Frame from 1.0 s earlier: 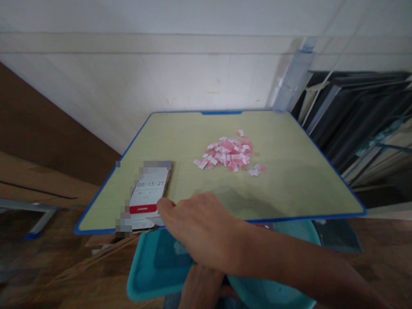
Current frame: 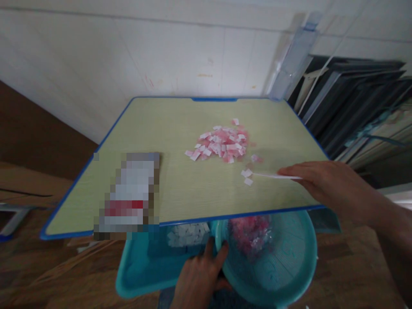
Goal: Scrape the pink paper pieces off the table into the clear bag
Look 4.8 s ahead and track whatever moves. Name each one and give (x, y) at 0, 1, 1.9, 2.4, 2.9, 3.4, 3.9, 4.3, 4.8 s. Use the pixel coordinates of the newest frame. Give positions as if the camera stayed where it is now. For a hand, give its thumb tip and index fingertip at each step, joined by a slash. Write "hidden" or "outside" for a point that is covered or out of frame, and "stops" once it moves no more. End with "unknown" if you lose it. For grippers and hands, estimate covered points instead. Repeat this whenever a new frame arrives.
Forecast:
white plastic scraper card: (277, 177) (301, 193) (307, 185) (314, 210) (229, 216) (200, 209) (239, 199) (264, 192) (267, 181)
small white paper piece: (248, 182) (265, 191) (279, 181) (276, 199) (212, 204) (183, 217) hidden hidden hidden
left hand: (221, 287)/(226, 245) (222, 285)/(227, 245) (223, 284)/(226, 245) (223, 284)/(227, 245) (225, 287)/(228, 245) (228, 290)/(230, 246) (230, 287)/(231, 245) (224, 290)/(226, 246) (220, 295)/(225, 250)
right hand: (300, 177)/(277, 177) (329, 192)/(301, 196) (335, 194)/(310, 191) (350, 215)/(314, 213) (254, 223)/(247, 230) (220, 215)/(218, 216) unknown

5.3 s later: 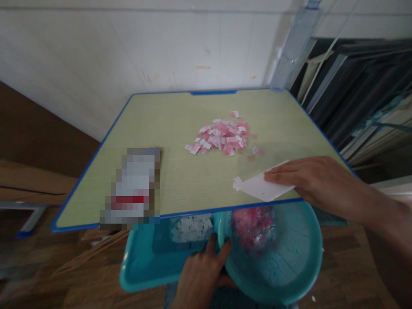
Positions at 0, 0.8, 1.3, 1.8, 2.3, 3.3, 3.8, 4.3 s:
white plastic scraper card: (266, 185) (245, 180) (236, 199) (230, 207) (226, 213) (242, 187) (231, 219) (231, 226)
small white paper piece: (237, 185) (212, 191) (202, 205) (198, 206) (191, 219) hidden hidden hidden
small white paper piece: hidden (229, 166) (229, 166) (229, 166) (229, 166) (207, 199) (199, 210) hidden
right hand: (287, 182)/(268, 183) (268, 179)/(246, 179) (255, 193)/(237, 200) (247, 202)/(228, 206) (241, 206)/(225, 211) (264, 187)/(240, 187) (255, 213)/(229, 214) (255, 220)/(230, 221)

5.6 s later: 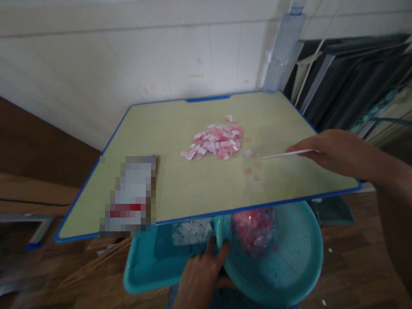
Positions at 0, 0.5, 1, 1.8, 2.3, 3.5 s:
white plastic scraper card: (288, 154) (283, 161) (283, 159) (286, 162) (280, 154) (256, 166)
right hand: (300, 152)/(284, 157) (297, 154)/(282, 161) (296, 151)/(281, 158) (303, 154)/(284, 162) (300, 156)/(280, 159) (282, 161)/(258, 162)

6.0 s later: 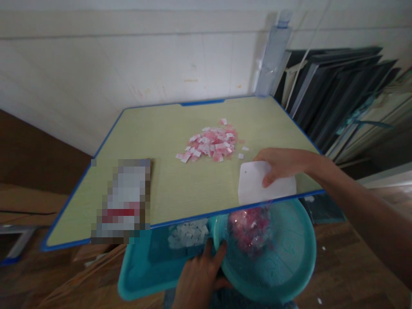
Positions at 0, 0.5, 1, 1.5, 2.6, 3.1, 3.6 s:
white plastic scraper card: (265, 182) (266, 196) (262, 135) (265, 142) (233, 190) (226, 168) (254, 158)
small white paper piece: (241, 156) (241, 156) (241, 156) (241, 156) (216, 192) (180, 211) (180, 211)
small white paper piece: (245, 149) (245, 149) (245, 149) (245, 152) (241, 157) (237, 159) (233, 161)
right hand: (267, 187)/(260, 181) (278, 190)/(276, 194) (272, 135)/(269, 135) (276, 139)/(274, 141) (249, 178)/(248, 187) (240, 163)/(236, 168) (270, 155)/(266, 161)

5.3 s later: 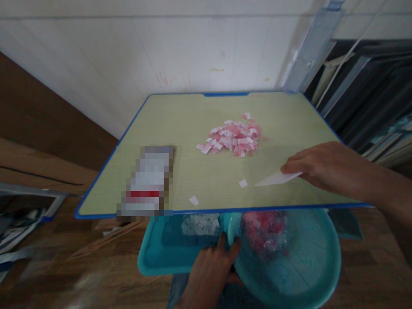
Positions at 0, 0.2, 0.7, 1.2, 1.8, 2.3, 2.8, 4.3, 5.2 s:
white plastic scraper card: (279, 179) (273, 179) (233, 188) (208, 200) (197, 212) (255, 182) (287, 182) (294, 150) (293, 170)
small white paper piece: (243, 183) (244, 183) (215, 192) hidden hidden hidden hidden hidden hidden
right hand: (293, 169)/(285, 178) (292, 168)/(283, 179) (246, 179)/(247, 187) (225, 189)/(229, 195) (212, 200)/(220, 209) (267, 173)/(255, 179) (303, 171)/(287, 180) (309, 146)/(295, 150) (305, 166)/(295, 167)

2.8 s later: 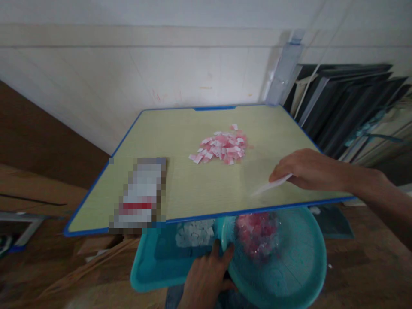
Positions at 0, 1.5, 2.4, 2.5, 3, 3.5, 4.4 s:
white plastic scraper card: (272, 185) (277, 156) (277, 174) (269, 162) (275, 165) (268, 168) (256, 167)
right hand: (284, 174)/(272, 182) (289, 151)/(278, 156) (286, 169)/(279, 171) (280, 161)/(272, 162) (287, 163)/(280, 165) (282, 166)/(272, 169) (269, 162)/(262, 166)

